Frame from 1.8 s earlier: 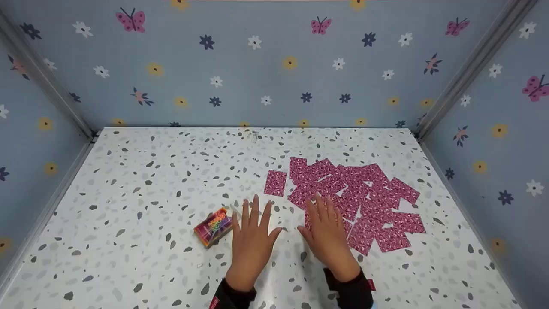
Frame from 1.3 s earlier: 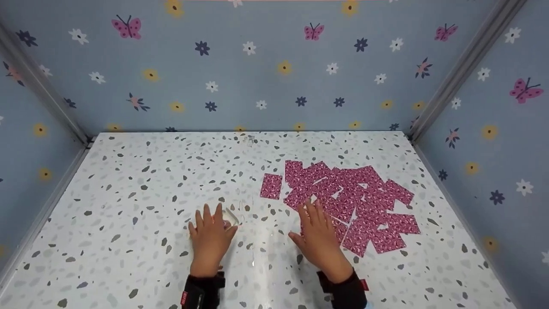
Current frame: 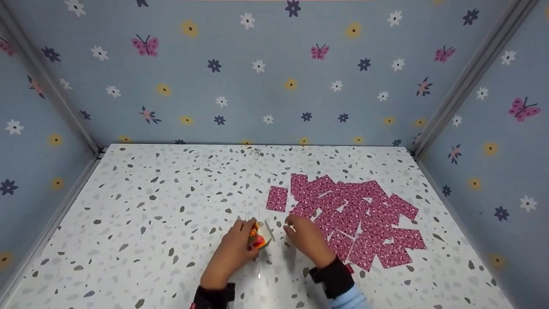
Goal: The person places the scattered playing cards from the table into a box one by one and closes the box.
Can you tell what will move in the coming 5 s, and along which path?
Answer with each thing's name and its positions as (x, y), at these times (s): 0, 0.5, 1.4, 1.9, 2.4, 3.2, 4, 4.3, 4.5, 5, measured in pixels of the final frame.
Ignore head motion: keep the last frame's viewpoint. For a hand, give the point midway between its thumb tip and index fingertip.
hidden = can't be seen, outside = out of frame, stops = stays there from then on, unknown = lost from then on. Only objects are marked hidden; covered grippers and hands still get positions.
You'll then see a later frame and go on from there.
colorful holographic card box: (256, 238) (250, 235) (247, 232) (251, 234) (258, 236) (273, 245) (277, 242) (279, 243) (280, 244) (286, 245)
pink patterned playing card: (277, 199) (277, 199) (271, 209) (274, 217) (287, 232) (302, 228) (300, 237) (297, 237) (295, 240) (292, 243)
left hand: (253, 231) (251, 228) (248, 226) (250, 227) (255, 230) (268, 240) (273, 237) (273, 236) (275, 237) (278, 239)
right hand: (279, 223) (272, 197) (267, 199) (272, 211) (285, 221) (312, 219) (305, 221) (296, 224) (293, 227) (285, 231)

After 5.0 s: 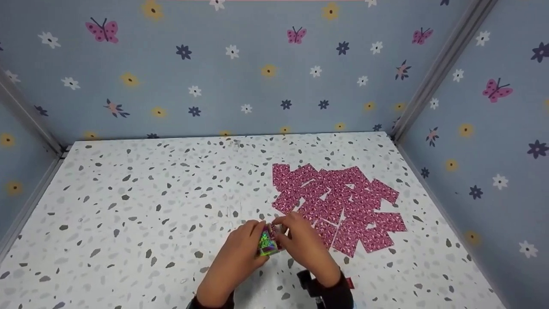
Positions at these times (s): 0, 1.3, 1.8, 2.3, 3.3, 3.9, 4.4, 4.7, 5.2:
pink patterned playing card: (323, 233) (320, 237) (320, 238) (316, 243) (306, 220) (282, 221) (277, 227) (274, 228) (272, 232)
right hand: (268, 225) (317, 228) (316, 228) (315, 231) (309, 205) (291, 204) (283, 207) (276, 209) (267, 217)

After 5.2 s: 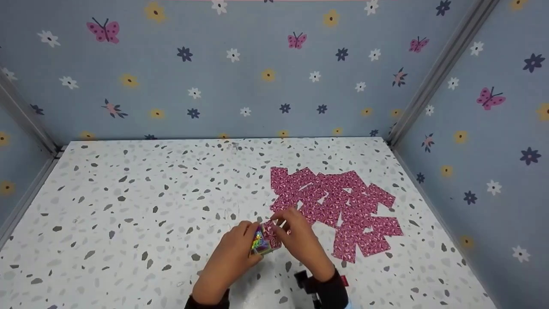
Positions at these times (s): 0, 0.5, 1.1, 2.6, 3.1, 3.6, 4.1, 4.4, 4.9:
pink patterned playing card: (346, 243) (346, 243) hidden (340, 242) (336, 248) (332, 254) (323, 247) (307, 235) (289, 225)
right hand: (266, 220) (263, 220) (316, 220) (332, 235) (330, 238) (328, 238) (315, 225) (306, 213) (296, 207)

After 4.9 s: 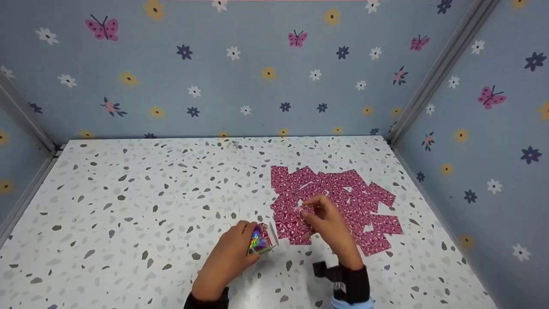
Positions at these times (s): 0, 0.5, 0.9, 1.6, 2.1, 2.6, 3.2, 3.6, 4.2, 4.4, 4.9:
pink patterned playing card: (290, 224) (279, 230) (275, 231) (270, 235) (269, 236) hidden hidden hidden hidden hidden hidden
right hand: (297, 206) (284, 212) (278, 213) (266, 222) (266, 223) (288, 213) (289, 217) (291, 220) (293, 221) (293, 221) (287, 223)

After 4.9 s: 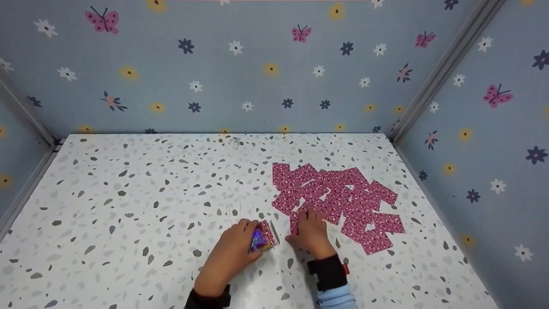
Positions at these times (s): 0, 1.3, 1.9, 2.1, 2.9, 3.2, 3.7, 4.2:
pink patterned playing card: (300, 226) (294, 234) (289, 238) (288, 238) (287, 239) (287, 240) (293, 243) (297, 234)
right hand: (289, 221) (293, 232) (287, 236) (287, 236) (285, 238) (284, 231) (288, 225) (298, 210)

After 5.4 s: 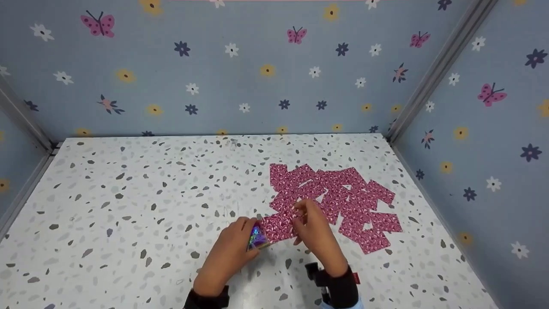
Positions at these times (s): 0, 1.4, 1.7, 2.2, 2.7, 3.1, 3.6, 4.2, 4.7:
right hand: (287, 210) (268, 220) (268, 223) (268, 223) (268, 224) (311, 214) (374, 230) (375, 236) (373, 242)

